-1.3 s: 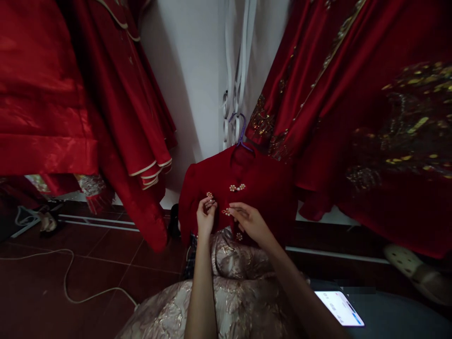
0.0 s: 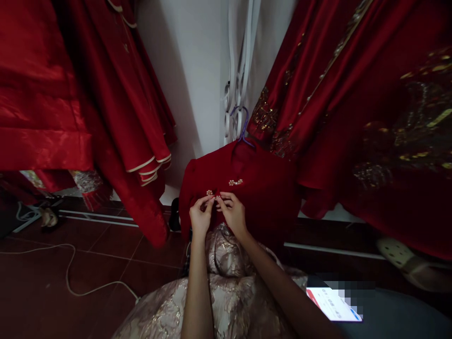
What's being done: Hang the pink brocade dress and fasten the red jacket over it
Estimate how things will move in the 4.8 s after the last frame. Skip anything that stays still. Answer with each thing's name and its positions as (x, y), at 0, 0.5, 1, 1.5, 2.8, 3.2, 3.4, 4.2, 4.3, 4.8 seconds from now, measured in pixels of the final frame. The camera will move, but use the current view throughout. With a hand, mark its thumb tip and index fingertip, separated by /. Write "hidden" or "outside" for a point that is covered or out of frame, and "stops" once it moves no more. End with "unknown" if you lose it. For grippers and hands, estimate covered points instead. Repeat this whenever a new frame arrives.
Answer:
left hand: (214, 201)/(213, 196) (211, 201)/(213, 198) (214, 200)/(211, 198) (207, 213)/(209, 204) (197, 213)/(196, 205) (224, 223)/(228, 216) (225, 220)/(225, 213) (225, 220)/(227, 217) stops
right hand: (220, 199)/(220, 195) (218, 201)/(218, 197) (217, 202)/(218, 195) (230, 219)/(229, 222) (239, 222)/(237, 218) (241, 219)/(239, 218) (240, 218)/(240, 215) (237, 215)/(236, 213) (236, 216)/(235, 214) (235, 218)/(233, 216)

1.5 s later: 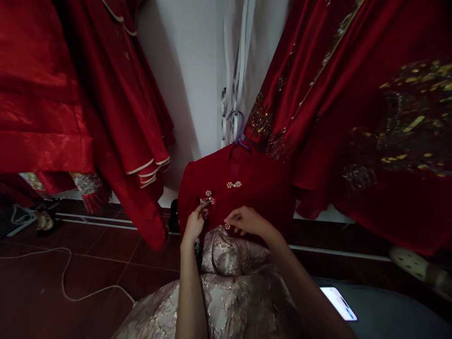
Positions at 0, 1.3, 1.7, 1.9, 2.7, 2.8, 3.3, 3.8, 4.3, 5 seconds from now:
left hand: (205, 214)/(207, 205) (195, 214)/(194, 206) (222, 223)/(225, 217) (222, 221)/(222, 214) (222, 220)/(224, 218) (222, 221)/(224, 218) (223, 222)/(226, 219) (225, 223)/(226, 220) (223, 225)/(226, 223) (219, 225)/(223, 225)
right hand: (227, 220)/(226, 223) (236, 223)/(235, 219) (238, 220)/(237, 219) (237, 219)/(237, 216) (235, 216)/(233, 214) (234, 216)/(233, 214) (232, 218)/(230, 217) (230, 220)/(227, 219) stops

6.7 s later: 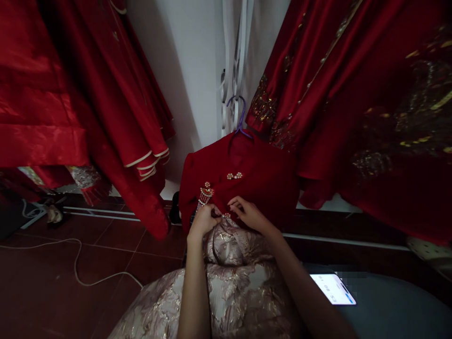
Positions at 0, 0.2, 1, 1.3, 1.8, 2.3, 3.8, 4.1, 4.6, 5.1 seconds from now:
red jacket with flower clasps: (238, 183) (238, 182) (238, 182) (239, 181) (238, 181) (238, 182) (241, 181) (242, 180) (243, 181) (250, 163)
left hand: (222, 220)/(221, 216) (222, 219)/(221, 215) (224, 216)/(224, 215) (231, 215)/(226, 208) (218, 195)/(220, 196) (210, 194)/(213, 190) (238, 178)/(236, 174) (238, 177)/(240, 175) (227, 166)/(227, 159) (189, 158)/(190, 145)
right hand: (233, 208)/(230, 206) (230, 209)/(227, 205) (231, 215)/(227, 208) (228, 224)/(228, 214) (230, 209)/(230, 206) (230, 212)/(230, 212) (238, 212)/(231, 211) (239, 211)/(234, 210) (239, 172)/(238, 166) (264, 156)/(275, 165)

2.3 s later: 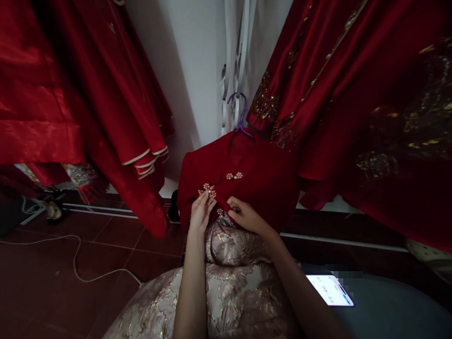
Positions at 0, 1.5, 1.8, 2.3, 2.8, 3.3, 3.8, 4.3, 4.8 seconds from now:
red jacket with flower clasps: (237, 183) (241, 181) (243, 180) (244, 182) (251, 162) (240, 175) (201, 222) stops
pink brocade dress: (229, 273) (229, 273) (229, 273) (229, 273) (229, 273) (242, 258) (237, 254) (237, 254) (240, 259)
left hand: (209, 193)/(212, 189) (238, 178)/(236, 174) (238, 177)/(240, 175) (227, 166)/(227, 158) (188, 157)/(189, 143) (183, 182)/(183, 181) (197, 158)/(195, 157) (190, 164)/(187, 172) (244, 186)/(239, 187)
right hand: (229, 212)/(229, 212) (237, 212)/(230, 211) (238, 211)/(233, 210) (239, 172)/(238, 166) (265, 156)/(276, 165) (290, 158)/(297, 164) (287, 155)/(284, 156) (307, 159)/(306, 156) (297, 181)/(295, 178)

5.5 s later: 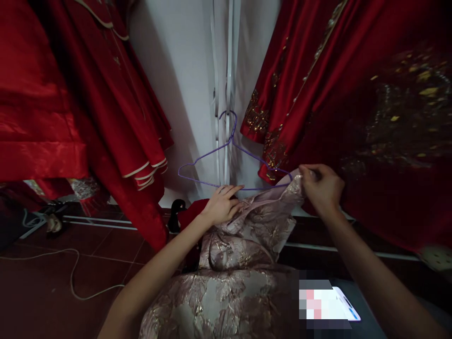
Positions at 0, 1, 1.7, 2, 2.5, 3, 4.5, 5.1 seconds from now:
red jacket with flower clasps: (191, 222) (191, 222) (191, 222) (191, 222) (191, 222) (191, 222) (185, 201) (200, 197)
left hand: (243, 206)/(239, 207) (211, 182)/(213, 184) (186, 181)/(187, 184) (184, 179)/(187, 182) (180, 182)/(184, 183) (198, 168)/(201, 169) (202, 150)/(199, 155) (216, 145)/(217, 146)
right hand: (303, 168)/(302, 167) (270, 157)/(268, 156) (273, 154)/(271, 153) (273, 153)/(271, 153) (273, 154)/(271, 153) (272, 156)/(268, 155) (271, 162)/(265, 160) (234, 160)/(238, 170)

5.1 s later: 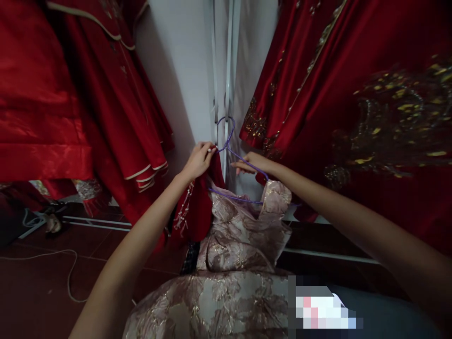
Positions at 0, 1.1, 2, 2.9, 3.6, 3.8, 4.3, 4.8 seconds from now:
red jacket with flower clasps: (196, 201) (195, 203) (234, 182) (237, 197) (233, 198) stops
purple wire hanger: (230, 160) (228, 163) (232, 162) (231, 149) stops
left hand: (216, 152)/(216, 152) (208, 162)/(209, 164) (212, 167)/(209, 164) (217, 191)/(220, 186) (222, 205)/(220, 202) (222, 206)/(222, 204) (223, 209)/(225, 204) (225, 209)/(227, 206)
right hand: (233, 166)/(236, 175) (224, 195)/(226, 198) (309, 176)/(315, 168) (239, 197)/(242, 195) (234, 207)/(233, 198) (231, 206)/(229, 198) (232, 202)/(227, 196) (230, 205)/(225, 195)

